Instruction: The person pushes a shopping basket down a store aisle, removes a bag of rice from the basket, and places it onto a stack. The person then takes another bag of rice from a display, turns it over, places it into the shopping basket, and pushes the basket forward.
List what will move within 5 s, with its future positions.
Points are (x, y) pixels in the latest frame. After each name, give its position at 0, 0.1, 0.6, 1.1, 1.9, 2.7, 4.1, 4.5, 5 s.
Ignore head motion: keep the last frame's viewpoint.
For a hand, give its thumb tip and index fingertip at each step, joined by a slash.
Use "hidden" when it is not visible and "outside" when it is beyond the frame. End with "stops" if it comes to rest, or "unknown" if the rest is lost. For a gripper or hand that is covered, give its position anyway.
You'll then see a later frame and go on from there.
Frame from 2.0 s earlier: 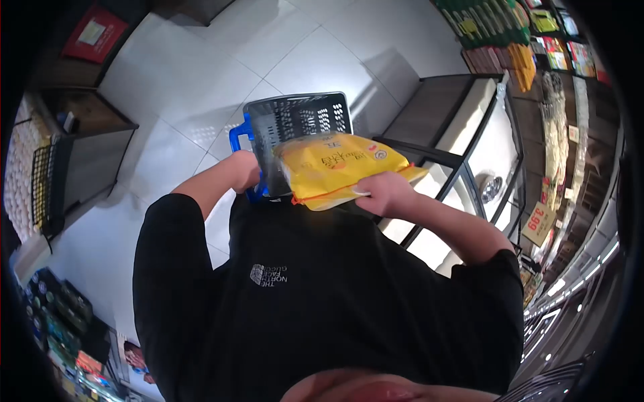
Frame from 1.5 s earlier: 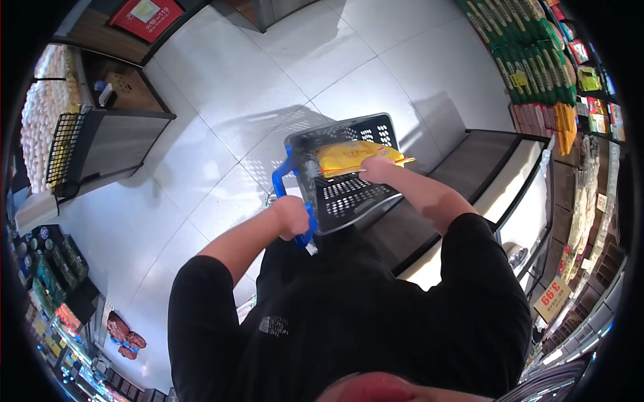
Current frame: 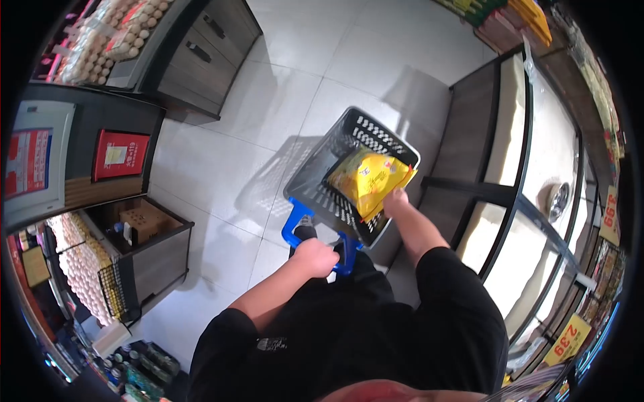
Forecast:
yellow bag of rice: (369, 181) (372, 179) (364, 157) (353, 164) (401, 147) (401, 147) (421, 78) (424, 74) (421, 84)
gray shopping basket with blue handle: (349, 181) (351, 177) (353, 167) (362, 143) (411, 132) (432, 77) (434, 58) stops
left hand: (323, 267)/(323, 263) (322, 263)/(321, 262) (322, 251)/(319, 251) (353, 238)/(352, 240) (362, 191)/(364, 183) (408, 126)/(406, 124) (429, 95)/(426, 92) (429, 99)/(426, 92) (433, 88)/(431, 84)
right hand: (392, 208)/(391, 200) (392, 209)/(392, 202) (365, 164)/(368, 164) (345, 179)/(352, 180) (371, 198)/(376, 186) (413, 134)/(417, 136) (420, 74)/(419, 80) (424, 67)/(423, 72) (418, 81)/(416, 87)

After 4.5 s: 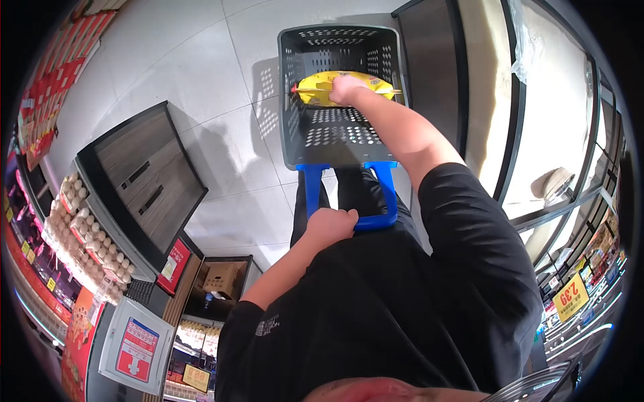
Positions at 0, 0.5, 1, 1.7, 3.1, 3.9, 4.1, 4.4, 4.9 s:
yellow bag of rice: (342, 88) (347, 95) (360, 98) (357, 42) stops
gray shopping basket with blue handle: (342, 100) (346, 88) (358, 84) (340, 47) outside hidden hidden hidden hidden
left hand: (348, 231)/(343, 222) (348, 218)/(344, 211) (349, 206)/(343, 201) (348, 159)/(344, 141) outside unknown
right hand: (335, 96)/(338, 94) (338, 120)/(342, 118) (342, 140)/(346, 127) (362, 150)/(373, 145) outside outside unknown

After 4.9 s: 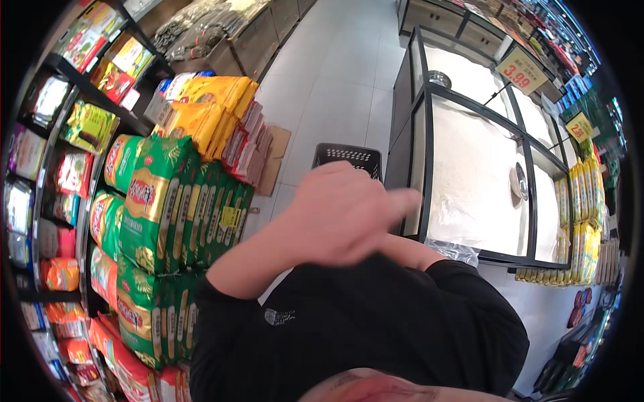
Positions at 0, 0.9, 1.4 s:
gray shopping basket with blue handle: (348, 163) (342, 152) (352, 122)
left hand: (382, 221)/(403, 203) (330, 195)/(330, 192) (337, 159)/(333, 156)
right hand: (354, 230)/(350, 221) (350, 203)/(355, 189) (354, 166)/(356, 154)

